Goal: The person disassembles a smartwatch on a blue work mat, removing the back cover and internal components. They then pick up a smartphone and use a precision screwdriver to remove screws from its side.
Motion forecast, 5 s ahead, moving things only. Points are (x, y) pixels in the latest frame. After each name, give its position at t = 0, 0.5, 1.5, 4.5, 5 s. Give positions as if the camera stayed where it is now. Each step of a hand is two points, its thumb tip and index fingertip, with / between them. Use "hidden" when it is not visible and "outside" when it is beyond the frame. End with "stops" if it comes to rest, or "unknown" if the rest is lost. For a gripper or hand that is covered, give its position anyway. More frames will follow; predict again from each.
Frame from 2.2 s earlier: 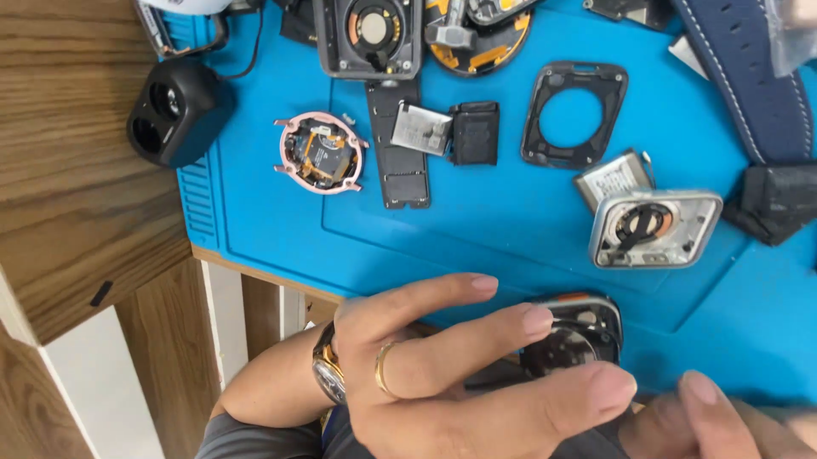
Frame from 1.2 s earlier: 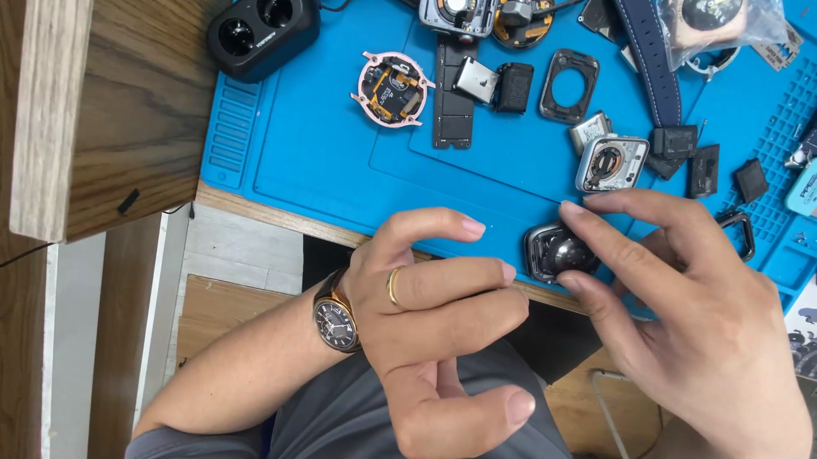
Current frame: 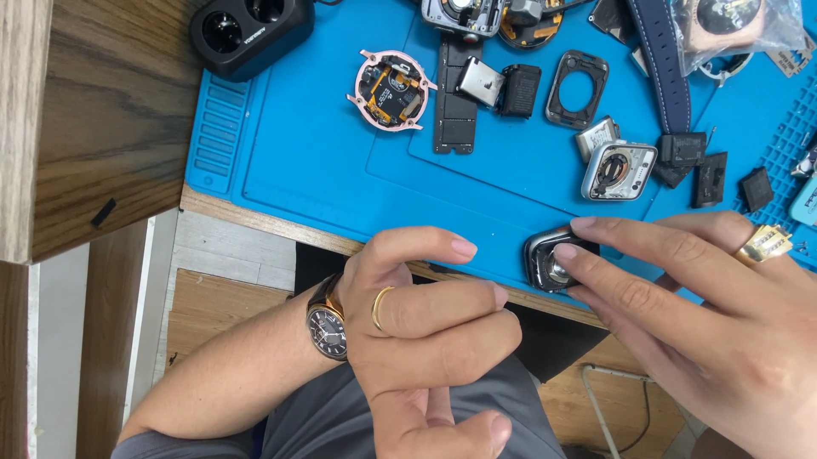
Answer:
black smartwatch body: (560, 259) (579, 268) outside hidden hidden
dark smartphone with metal edges: hidden hidden hidden outside (765, 379)
left hand: (469, 447)/(504, 424) (462, 450)/(511, 443) (527, 386)/(552, 378) (594, 363)/(571, 285) (507, 327)/(494, 254)
right hand: (588, 298)/(564, 245) (626, 293)/(578, 256) outside (775, 387)/outside unknown

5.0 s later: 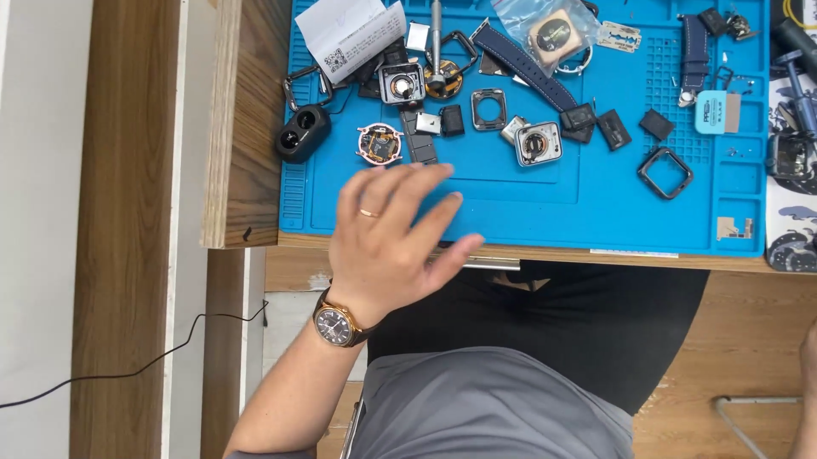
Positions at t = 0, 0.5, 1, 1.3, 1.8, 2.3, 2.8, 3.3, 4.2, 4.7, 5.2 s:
dark smartphone with metal edges: (743, 246) (604, 280) (459, 316) (517, 264) (529, 228) (544, 202) (512, 210) (507, 227) (537, 233) (550, 226) (525, 214)
zip bag with rose-gold watch case: (549, 31) (549, 31) (549, 31) (549, 31) (549, 31) (549, 31) (533, 31) (495, 53) (351, 171) stops
white round watch frame: (573, 59) (573, 59) (573, 59) (573, 59) (573, 59) (573, 59) (573, 59) (573, 59) (573, 59) (573, 59) (588, 74)
left hand: (478, 235)/(457, 196) (507, 316)/(516, 250) (437, 344)/(454, 266) (543, 286)/(550, 232) (510, 244)/(532, 220) (570, 236)/(585, 229) (543, 244)/(568, 216) (533, 263)/(574, 239) (587, 262)/(584, 235) (587, 253)/(584, 227) (561, 244)/(580, 228)

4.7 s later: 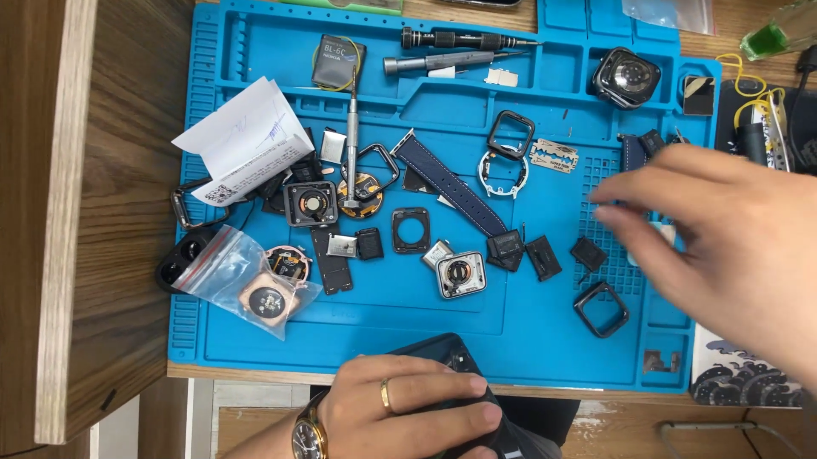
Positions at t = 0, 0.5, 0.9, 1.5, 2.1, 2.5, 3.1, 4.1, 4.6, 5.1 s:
dark smartphone with metal edges: (460, 402) (434, 382) (420, 378) (419, 377) (453, 385) (449, 385) (444, 379) (462, 410) (472, 414) (484, 428)
white round watch frame: (503, 173) (527, 187) (522, 199) (537, 202) (531, 194) stops
short navy watch strap with buckle: (634, 153) (634, 153) (634, 153) (634, 153) (634, 153) (619, 183) (582, 179) stops
light blue pry tool with metal blade: (657, 237) (657, 237) (657, 237) (657, 237) (657, 237) (657, 237) (644, 241) (628, 243) stops
small black panel with tan tape: (698, 94) (698, 94) (698, 94) (698, 94) (698, 94) (698, 94) (698, 94) (698, 94) (693, 111) (676, 151)
left hand: (496, 447)/(496, 411) (465, 444)/(491, 415) (438, 437)/(475, 405) (447, 437)/(476, 413) (496, 435)/(514, 413) (481, 428)/(497, 403) (475, 424)/(493, 398) (480, 429)/(495, 400) (488, 428)/(501, 398) (501, 449)/(506, 440)
right hand: (598, 220)/(585, 197) (515, 224)/(528, 193) (460, 213)/(505, 194) (470, 218)/(531, 207) (694, 162)/(709, 172) (654, 174)/(655, 182) (682, 240)/(659, 211) (736, 131)/(731, 99) (708, 129)/(719, 86) (705, 152)/(690, 156)

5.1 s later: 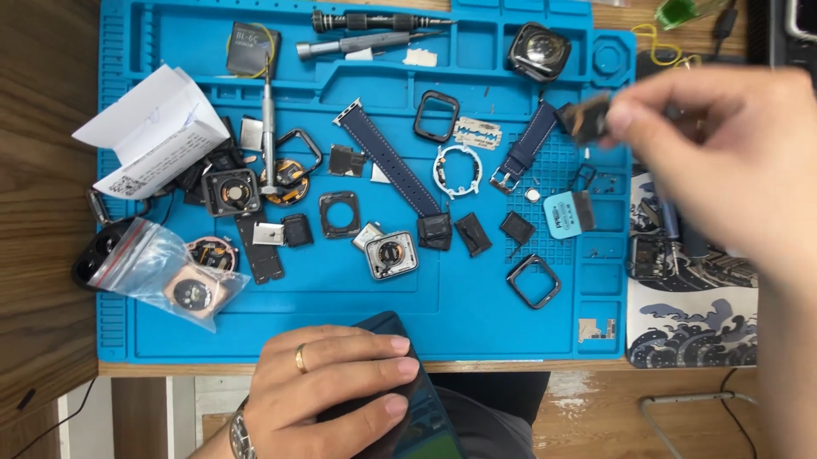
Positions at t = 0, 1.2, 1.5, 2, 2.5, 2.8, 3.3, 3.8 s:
dark smartphone with metal edges: (389, 395) (345, 432) (350, 423) (347, 426) (331, 449) (338, 429) (344, 421) (333, 410)
small black panel with tan tape: (587, 117) (474, 279) stops
gray precision screwdriver: (354, 45) (354, 45) (354, 45) (354, 45) (320, 55) (309, 55) outside (746, 388)
left hand: (407, 415)/(408, 405) (365, 405)/(366, 394) (347, 435)/(366, 392) (395, 393)/(373, 397) (342, 450)/(349, 410) (343, 420)/(350, 406) (361, 411)/(353, 401) (355, 422)/(362, 381)
right hand: (609, 115)/(599, 121) (718, 122)/(707, 111) (710, 89)/(704, 79) (384, 46)/(403, 35) (382, 41)/(363, 28) (346, 51)/(359, 43) (282, 6)/outside unknown

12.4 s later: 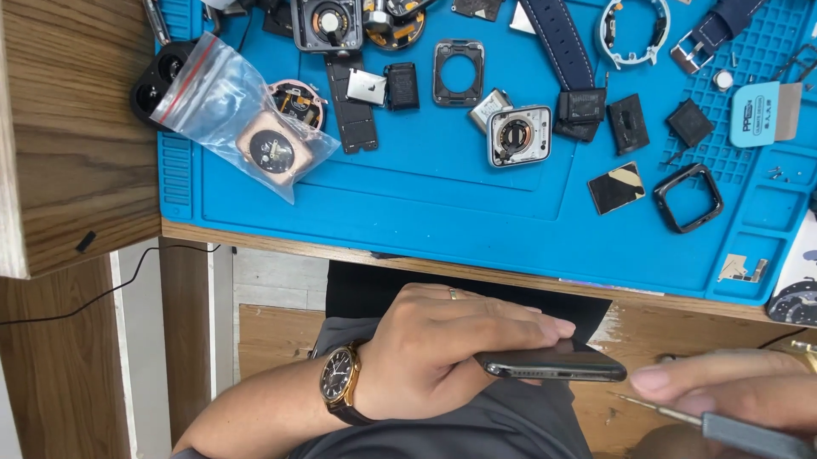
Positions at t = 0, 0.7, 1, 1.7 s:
dark smartphone with metal edges: (551, 362) (549, 367) (544, 358) (520, 366)
gray precision screwdriver: (740, 431) (714, 443) (695, 421) (641, 379)
left hand: (511, 333)/(552, 334) (488, 334)/(546, 339) (524, 361)/(539, 343) (513, 370)/(512, 363)
right hand: (722, 413)/(653, 383) (703, 421)/(622, 386) outside/(712, 410) (616, 406)/(617, 359)

